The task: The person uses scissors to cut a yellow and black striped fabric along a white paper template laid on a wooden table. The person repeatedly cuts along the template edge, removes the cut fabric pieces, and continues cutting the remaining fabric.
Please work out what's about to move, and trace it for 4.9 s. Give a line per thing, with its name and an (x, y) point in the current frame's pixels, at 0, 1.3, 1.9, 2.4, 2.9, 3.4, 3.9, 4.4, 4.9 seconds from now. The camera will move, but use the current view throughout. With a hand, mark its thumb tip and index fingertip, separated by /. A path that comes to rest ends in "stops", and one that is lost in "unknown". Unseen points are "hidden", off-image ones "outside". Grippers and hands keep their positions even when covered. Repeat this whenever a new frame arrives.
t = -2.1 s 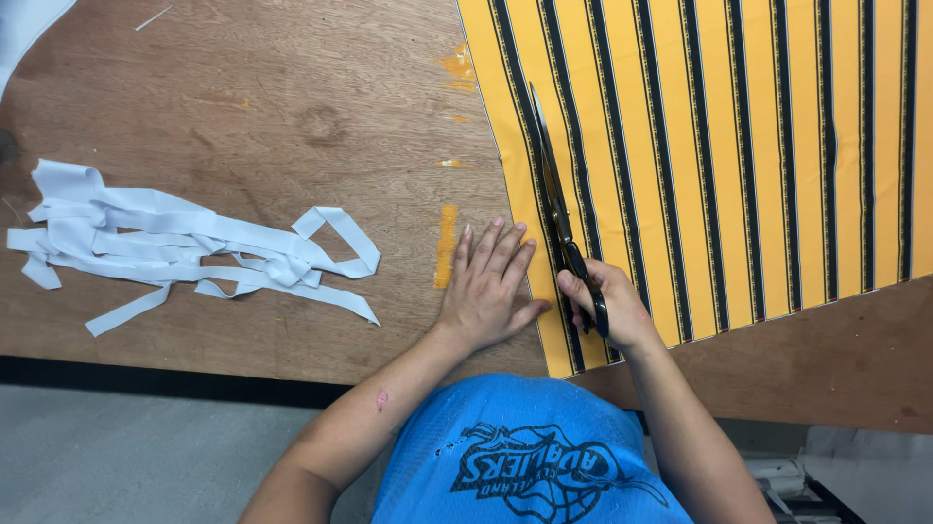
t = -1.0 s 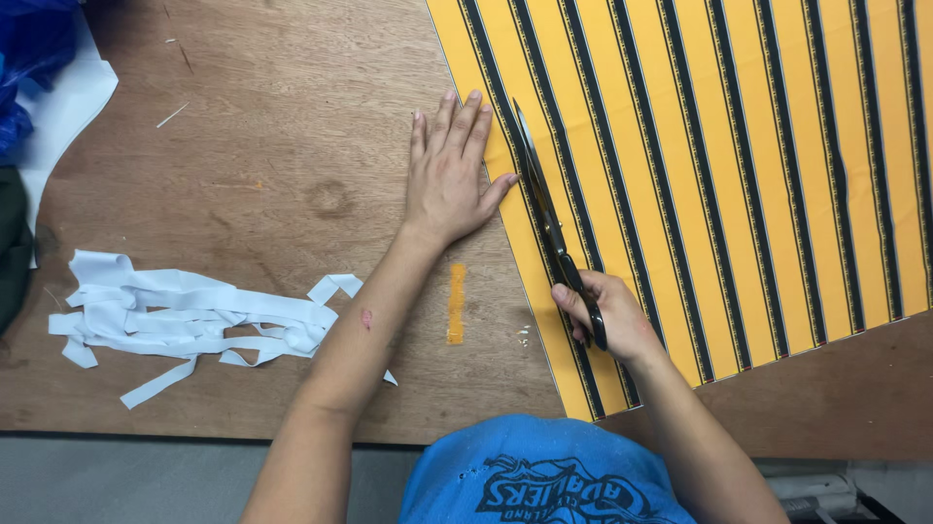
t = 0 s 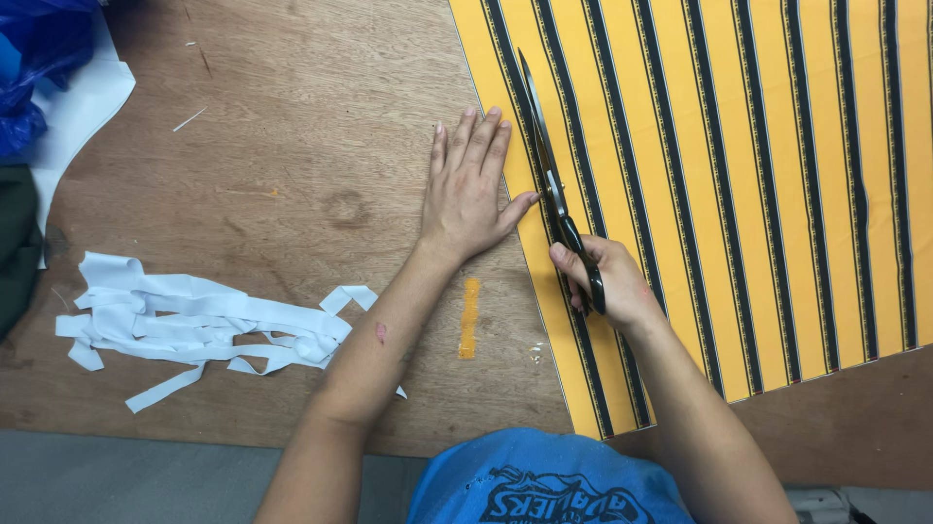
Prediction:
large black-handled scissors: (555, 201) (542, 160) (531, 118) (525, 108) (515, 57) (509, 46) (502, 3) outside outside
left hand: (535, 197)/(503, 119) (495, 110)/(468, 31) (495, 111)/(464, 27) (495, 105)/(463, 23) (493, 104)/(459, 21) stops
right hand: (551, 248)/(561, 272) (530, 218)/(550, 244) (525, 161)/(544, 201) (514, 160)/(536, 192) (509, 94)/(531, 139) (496, 93)/(522, 130) (496, 41)/(522, 93) (488, 24)/(515, 74) outside/(512, 57)

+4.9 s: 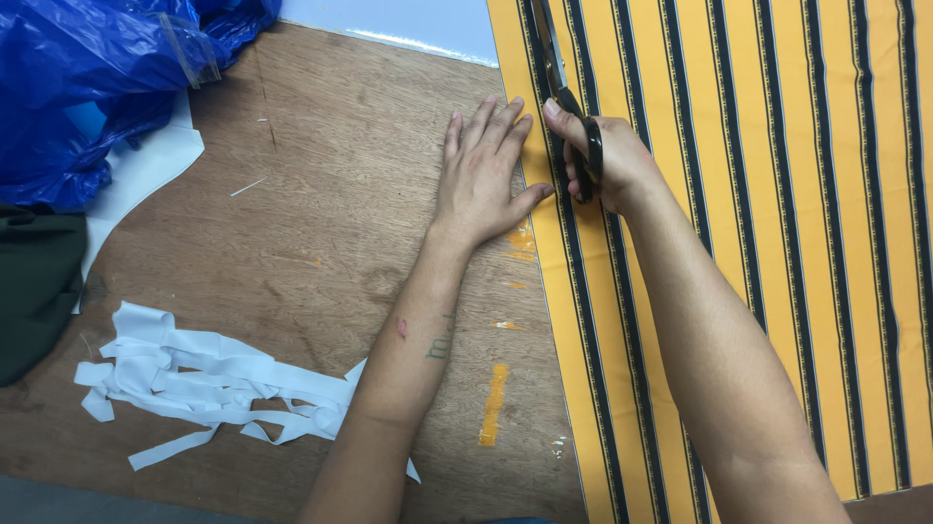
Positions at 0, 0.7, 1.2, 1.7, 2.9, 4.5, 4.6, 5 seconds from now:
large black-handled scissors: (558, 77) (672, 285) outside outside (900, 472) hidden hidden hidden
yellow and black fabric strip: (558, 259) (563, 265) (533, 345) (648, 451) hidden hidden hidden hidden
left hand: (545, 192)/(523, 117) (543, 178)/(528, 139) (449, 180)/(444, 188) (590, 447)/(592, 433) (601, 438)/(615, 405) outside outside (544, 268)/(549, 242)
right hand: (549, 107)/(571, 156) (654, 341)/(665, 352) outside (870, 499)/(852, 502) (845, 480)/(832, 484) unknown

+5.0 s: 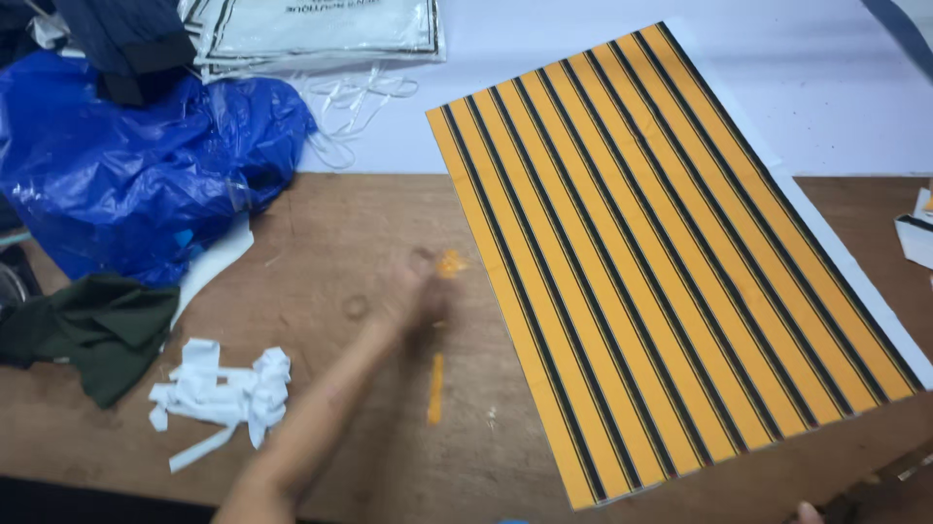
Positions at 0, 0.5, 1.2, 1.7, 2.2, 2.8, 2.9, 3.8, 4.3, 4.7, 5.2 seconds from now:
large black-handled scissors: hidden (714, 523) outside outside outside outside outside outside outside (628, 492) (633, 491)
left hand: (445, 277)/(444, 257) (575, 489)/(561, 437) (588, 510)/(569, 451) (589, 510)/(570, 451) (591, 513)/(571, 452) (592, 516)/(570, 452) (592, 516)/(570, 452) (595, 516)/(570, 452) stops
right hand: (776, 453)/(767, 469) outside outside outside outside outside outside outside outside outside outside

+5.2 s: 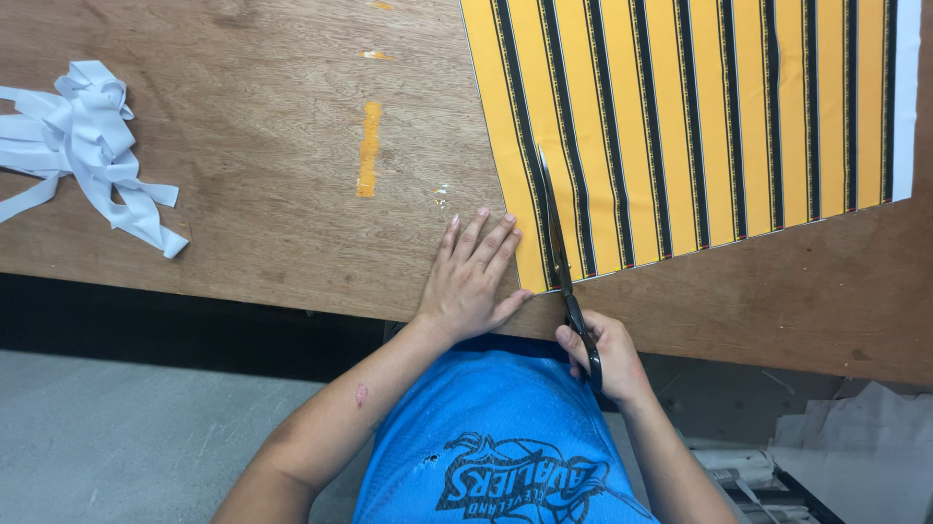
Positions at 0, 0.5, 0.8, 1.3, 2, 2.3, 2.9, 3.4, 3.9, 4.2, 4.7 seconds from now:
large black-handled scissors: (563, 271) (559, 243) (554, 208) (555, 213) (547, 198) (547, 185) (544, 149) (538, 126) (534, 94) (527, 58) (526, 65)
left hand: (528, 294)/(514, 227) (527, 296)/(515, 229) (525, 294)/(515, 228) (525, 290)/(516, 225) (512, 151)/(495, 70) (513, 145)/(495, 63) (514, 143)/(494, 60) (511, 139)/(491, 56) stops
right hand: (557, 328)/(569, 345) (559, 302)/(566, 320) (554, 269)/(562, 292) (547, 269)/(557, 288) (546, 247)/(553, 270) (543, 237)/(551, 260) (539, 204)/(548, 229) (531, 179)/(542, 207) (530, 150)/(539, 182) (525, 114)/(534, 152) (512, 124)/(524, 151)

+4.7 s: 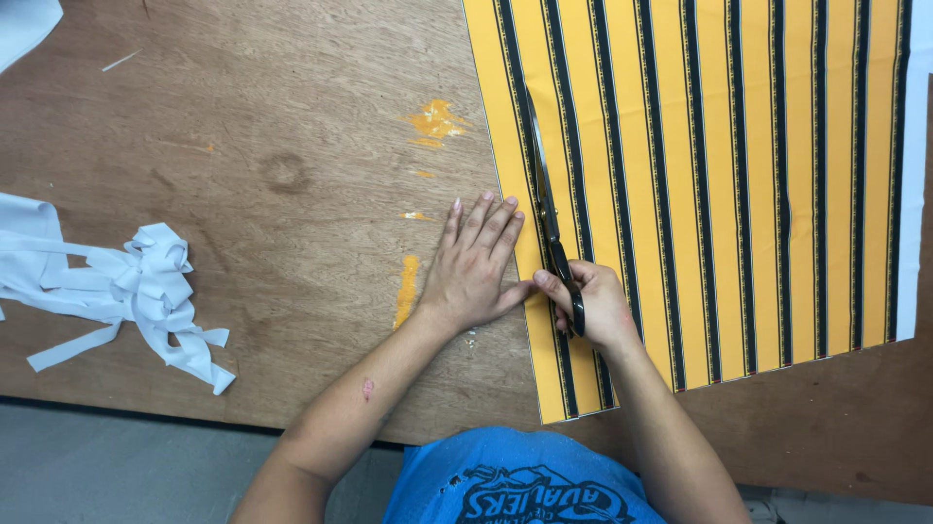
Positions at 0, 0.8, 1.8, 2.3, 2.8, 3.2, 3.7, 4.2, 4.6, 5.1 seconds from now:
large black-handled scissors: (550, 218) (546, 182) (548, 180) (538, 121) (534, 124) (528, 89) (527, 70) (523, 35) (518, 18) outside
left hand: (533, 288)/(514, 216) (509, 133)/(484, 44) (510, 131)/(482, 41) (508, 130)/(478, 38) (506, 128)/(477, 35) (507, 129)/(476, 34) (506, 125)/(475, 30) stops
right hand: (538, 275)/(549, 295) (540, 229)/(552, 259) (539, 233)/(552, 260) (537, 173)/(548, 210) (523, 176)/(538, 208) (523, 135)/(537, 176) (512, 120)/(532, 157) (515, 72)/(531, 124) (503, 67)/(524, 108) (507, 13)/(529, 72)

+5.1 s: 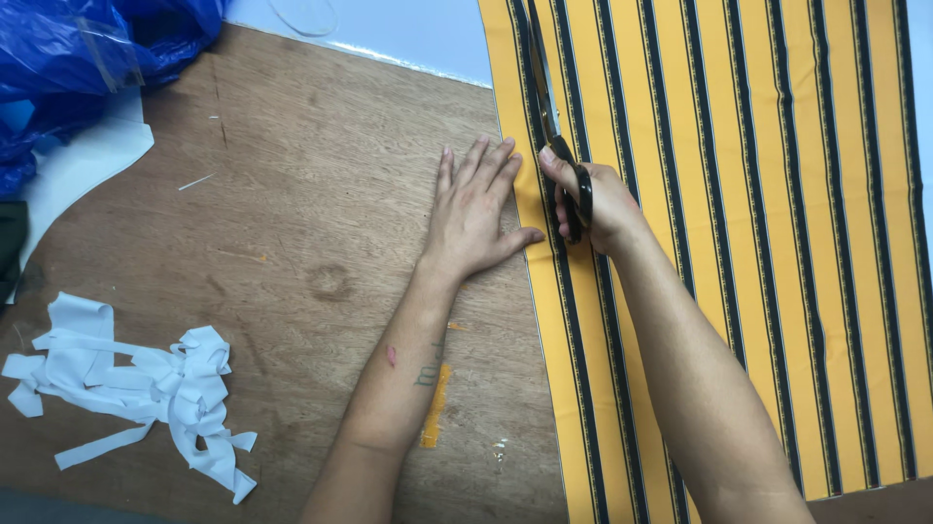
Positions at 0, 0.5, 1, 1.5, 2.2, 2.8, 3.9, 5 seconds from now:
large black-handled scissors: (550, 119) (551, 104) (548, 66) (541, 60) (673, 263) (883, 496) (842, 461) (678, 494)
yellow and black fabric strip: (548, 265) (548, 265) (548, 265) (548, 265) (556, 270) (602, 392) (841, 479) hidden
left hand: (539, 237)/(514, 152) (541, 233)/(515, 149) (539, 234)/(515, 146) (538, 235)/(514, 148) (539, 209)/(530, 173) (568, 429)/(574, 412) (778, 449)/(804, 434) (643, 453)/(643, 426)
right hand: (545, 149)/(563, 195) (534, 142)/(556, 178) (537, 92)/(558, 144) (527, 92)/(552, 138) (671, 321)/(666, 331) (822, 502)/(797, 498) (805, 485)/(784, 481) outside

